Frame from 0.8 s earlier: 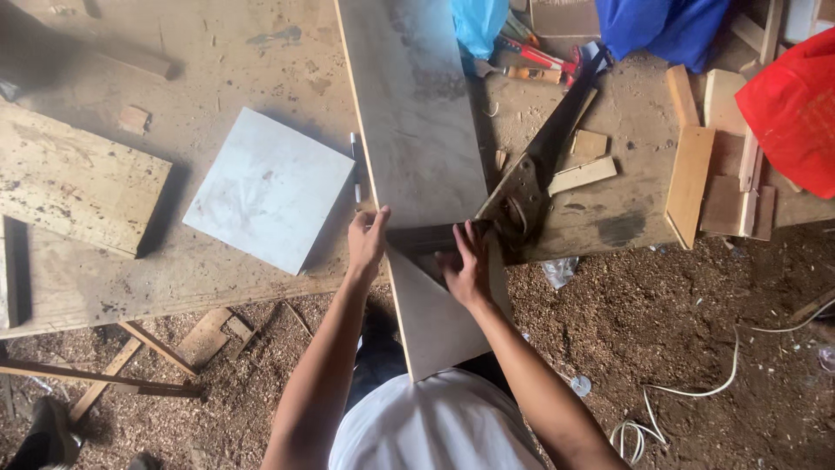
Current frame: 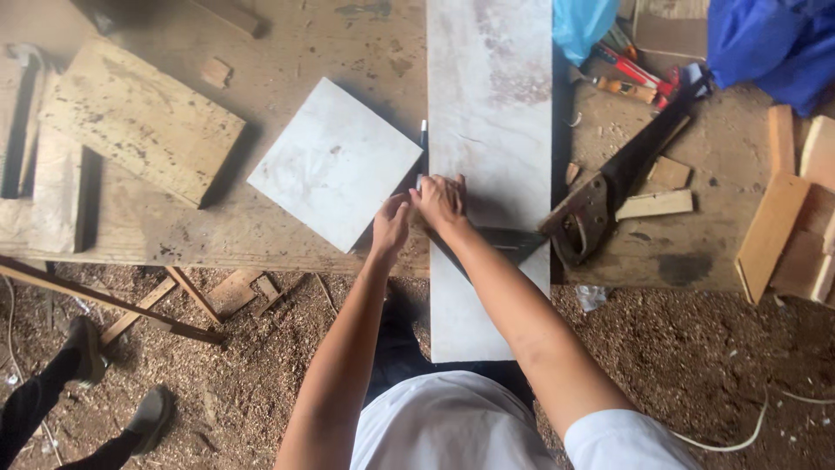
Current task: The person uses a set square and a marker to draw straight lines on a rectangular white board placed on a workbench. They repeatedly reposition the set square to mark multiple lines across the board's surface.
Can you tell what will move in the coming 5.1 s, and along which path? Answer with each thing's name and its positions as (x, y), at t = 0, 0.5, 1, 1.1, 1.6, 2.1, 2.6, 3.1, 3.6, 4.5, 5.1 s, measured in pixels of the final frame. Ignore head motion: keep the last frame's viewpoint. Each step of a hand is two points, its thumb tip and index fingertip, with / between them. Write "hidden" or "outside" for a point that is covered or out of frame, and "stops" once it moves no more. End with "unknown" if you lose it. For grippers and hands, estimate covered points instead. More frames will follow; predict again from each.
gray metal triangular set square: (493, 245) (493, 245) (449, 262) (449, 263) (459, 263) (459, 266) (459, 266) (457, 260) (466, 265) (457, 262) (467, 262)
black marker with white end: (424, 150) (416, 176) (524, 223) (532, 221) (544, 250) (575, 269) (616, 233) (637, 228) (597, 263) (585, 239) (586, 176)
small white marker cap: hidden hidden (514, 245) (520, 240) (523, 259) (520, 265) (546, 253) (478, 277) (464, 278) (514, 244) (521, 182)
left hand: (405, 204)/(403, 196) (411, 237)/(404, 226) (442, 284)/(413, 251) (440, 284)/(409, 255) (485, 290)/(477, 275) (523, 276)/(519, 271) (542, 255)/(558, 259) (483, 279)/(478, 277) (462, 278)/(464, 278) (519, 248)/(507, 239) (519, 278)/(444, 261)
right hand: (413, 191)/(424, 189) (411, 196)/(426, 205) (513, 244)/(512, 248) (521, 246)/(521, 248) (526, 262)/(523, 264) (513, 266)/(519, 271) (547, 204)/(549, 214) (548, 210)/(538, 205) (527, 236)/(515, 229) (515, 239)/(508, 234) (534, 172)/(527, 156)

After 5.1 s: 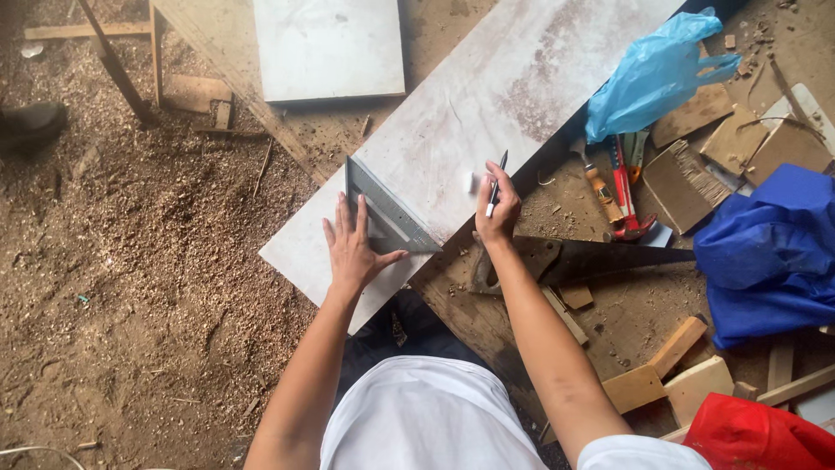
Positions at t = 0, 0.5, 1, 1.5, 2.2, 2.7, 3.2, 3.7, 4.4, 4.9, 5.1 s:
gray metal triangular set square: (381, 217) (382, 218) (384, 213) (384, 212) (383, 214) (382, 217) (378, 211) (363, 205) (366, 220) (366, 226) (355, 232)
black marker with white end: (497, 184) (485, 197) (489, 196) (490, 195) (489, 197) (442, 224) (430, 228) (434, 225) (439, 216) (430, 216) (429, 209)
left hand: (408, 258)/(357, 195) (409, 258)/(358, 196) (411, 253)/(360, 190) (411, 252)/(372, 191) (379, 197)/(336, 172) (355, 221)/(344, 231) (353, 210)/(350, 219) (345, 205)/(348, 213) (380, 237)/(385, 243) (361, 249)/(362, 241) (338, 240)/(340, 227)
right hand: (486, 181)/(490, 165) (476, 191)/(476, 174) (479, 188)/(479, 172) (481, 188)/(478, 171) (481, 189)/(477, 172) (428, 222)/(428, 210) (416, 234)/(414, 218) (421, 228)/(419, 215) (425, 220)/(426, 204) (416, 221)/(415, 205) (415, 216)/(416, 197)

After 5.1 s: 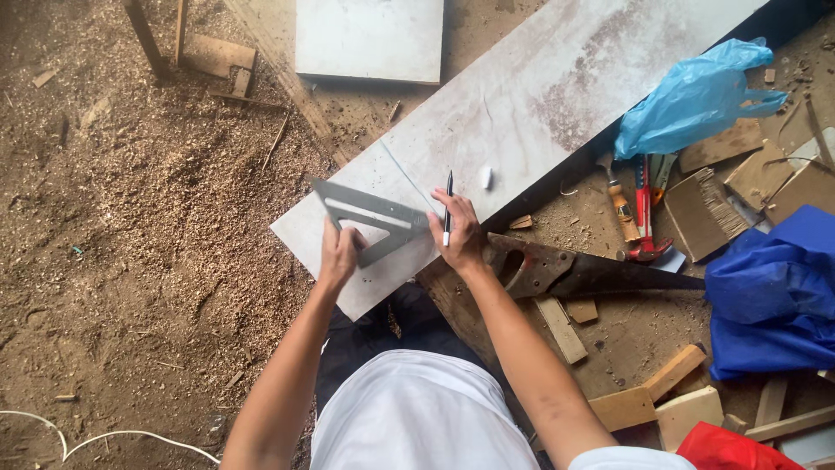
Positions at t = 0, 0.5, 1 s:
gray metal triangular set square: (367, 222) (382, 211) (393, 199)
black marker with white end: (447, 209) (432, 229) (426, 233)
left hand: (351, 228)/(353, 215) (368, 201)/(369, 195) (383, 189)/(370, 154)
right hand: (432, 214)/(436, 195) (410, 237)/(417, 214) (421, 246)/(413, 223)

